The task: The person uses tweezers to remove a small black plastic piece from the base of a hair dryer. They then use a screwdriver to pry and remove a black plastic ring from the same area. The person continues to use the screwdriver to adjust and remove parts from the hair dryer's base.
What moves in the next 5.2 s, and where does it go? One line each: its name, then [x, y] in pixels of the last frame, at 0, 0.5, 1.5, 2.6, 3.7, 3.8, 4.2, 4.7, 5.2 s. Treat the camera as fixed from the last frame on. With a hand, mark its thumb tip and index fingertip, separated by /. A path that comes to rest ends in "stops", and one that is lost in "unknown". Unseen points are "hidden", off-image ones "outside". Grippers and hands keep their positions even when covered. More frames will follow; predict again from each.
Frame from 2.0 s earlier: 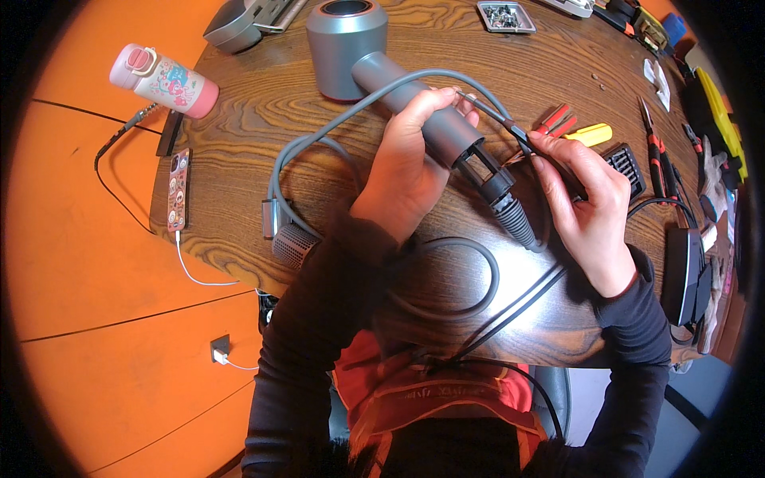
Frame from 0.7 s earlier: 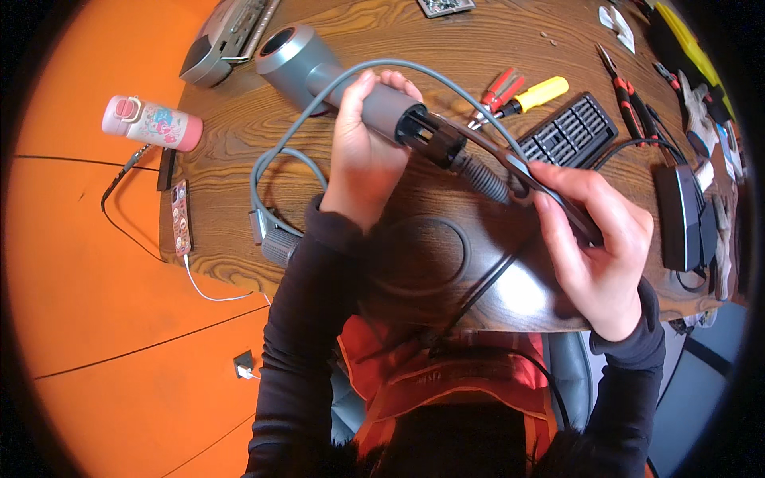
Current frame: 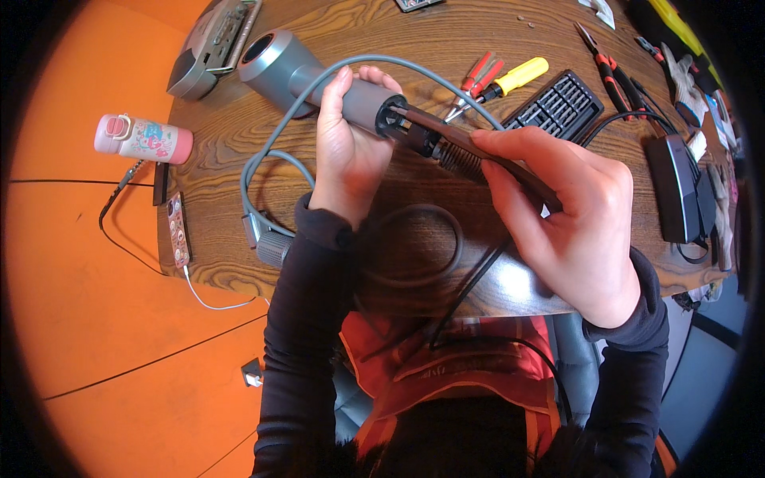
grey hair dryer with cord: [325, 88] [324, 89] [283, 61] [286, 64] [293, 75] [292, 72] [346, 62] [357, 62] [364, 64]
slim grey precision screwdriver: [480, 148] [502, 116] [434, 105] [461, 128] [454, 97] [483, 76] [423, 36] [417, 53] [416, 53]
tiny metal screw: hidden hidden hidden hidden hidden [416, 136] [418, 80] [418, 86] [416, 88]
left hand: [337, 69]/[355, 70] [344, 70]/[356, 71] [356, 77]/[351, 77] [340, 79]/[342, 73] [315, 74]/[327, 70] [318, 71]/[331, 69] [396, 83]/[405, 82] [409, 91]/[417, 89] [405, 89]/[419, 90]
right hand: [511, 166]/[497, 143] [522, 130]/[515, 107] [395, 123]/[372, 137] [397, 154]/[372, 147] [410, 152]/[410, 170] [426, 119]/[420, 134] [421, 73]/[422, 85] [421, 87]/[430, 89] [419, 86]/[422, 91]

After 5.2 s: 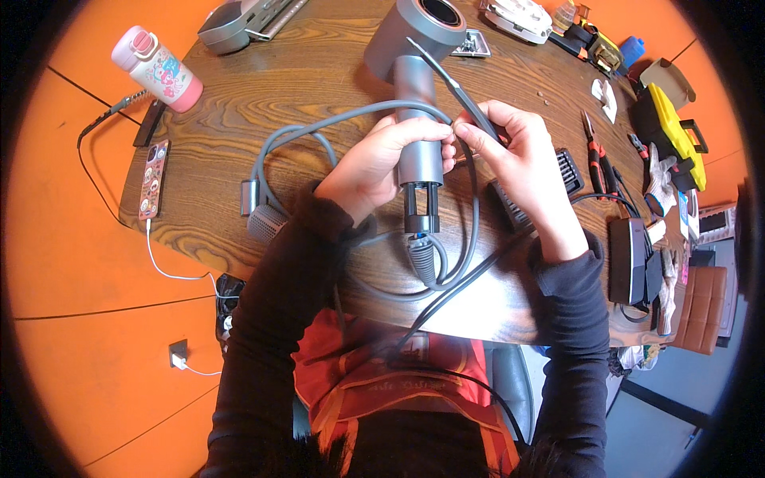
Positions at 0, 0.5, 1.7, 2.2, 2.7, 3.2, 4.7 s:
grey hair dryer with cord: [415, 88] [401, 84] [404, 101] [403, 99] [401, 93] [387, 83] [389, 86]
slim grey precision screwdriver: [464, 98] [482, 104] [432, 122] [451, 133] [473, 131] [534, 128] [488, 162]
left hand: [442, 123]/[449, 127] [431, 117]/[437, 120] [428, 143]/[429, 131] [425, 136]/[432, 133] [433, 128]/[436, 128] [423, 111]/[422, 111] [424, 111]/[421, 109]
right hand: [457, 126]/[454, 130] [457, 128]/[452, 120] [440, 155]/[450, 153] [438, 148]/[439, 149] [447, 146]/[448, 137] [512, 166]/[524, 129] [498, 183]/[500, 165]

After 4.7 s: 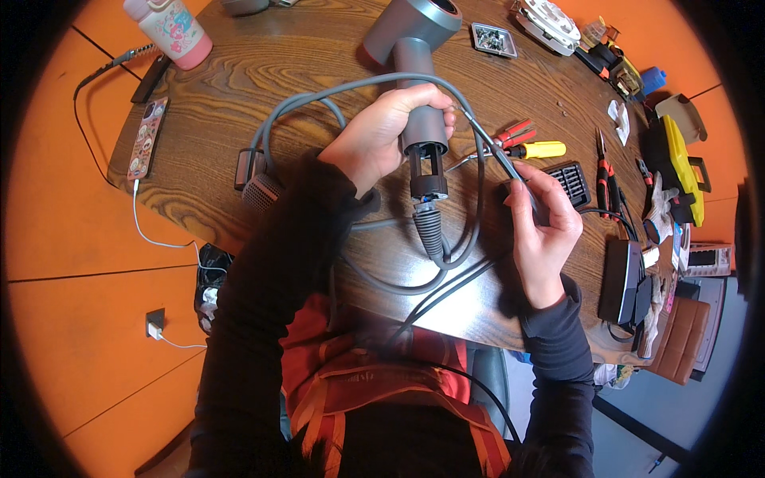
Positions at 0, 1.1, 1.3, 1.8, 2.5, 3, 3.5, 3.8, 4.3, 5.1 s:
grey hair dryer with cord: [415, 68] [415, 66] [411, 65] [405, 65] [404, 62] [395, 61] [391, 56] [394, 62] [419, 91] [428, 102]
slim grey precision screwdriver: [504, 163] [499, 169] [501, 167] [499, 167] [503, 162] [506, 184] [528, 159] [568, 155] [492, 212] [457, 194]
left hand: [449, 100]/[444, 98] [454, 104]/[449, 104] [453, 102]/[449, 102] [452, 99]/[448, 100] [451, 88]/[452, 91] [438, 71]/[440, 77] [436, 68]/[432, 72] [425, 66]/[420, 68] [417, 43]/[422, 62] [426, 64]/[428, 75]
right hand: [512, 185]/[516, 167] [506, 189]/[511, 173] [508, 188]/[512, 172] [502, 189]/[510, 175] [509, 185]/[516, 178] [523, 213]/[529, 200] [538, 186]/[542, 171] [565, 185]/[573, 148] [467, 252]/[466, 237] [455, 234]/[453, 224]

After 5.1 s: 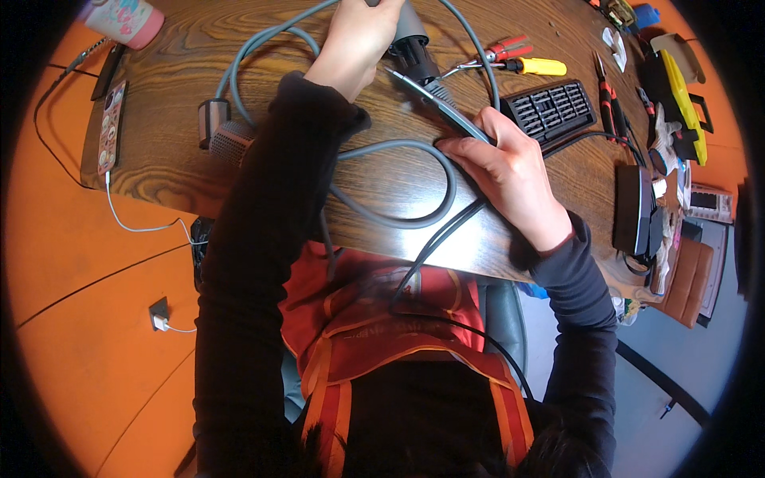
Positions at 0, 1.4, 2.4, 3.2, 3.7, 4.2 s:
grey hair dryer with cord: [406, 22] [392, 18] [387, 6] outside stops
slim grey precision screwdriver: [452, 115] [453, 92] [455, 77] [539, 64] [523, 86] [502, 95]
tiny metal screw: hidden hidden hidden [495, 82] [468, 57] [453, 45]
left hand: outside outside [376, 3]/[363, 10] [481, 84]/[488, 69] [455, 54]/[454, 47] [439, 46]/[436, 41]
right hand: [455, 158]/[451, 148] [444, 140]/[445, 128] [442, 137]/[445, 126] [496, 93]/[496, 81] [519, 122]/[526, 91] [515, 125]/[513, 103]

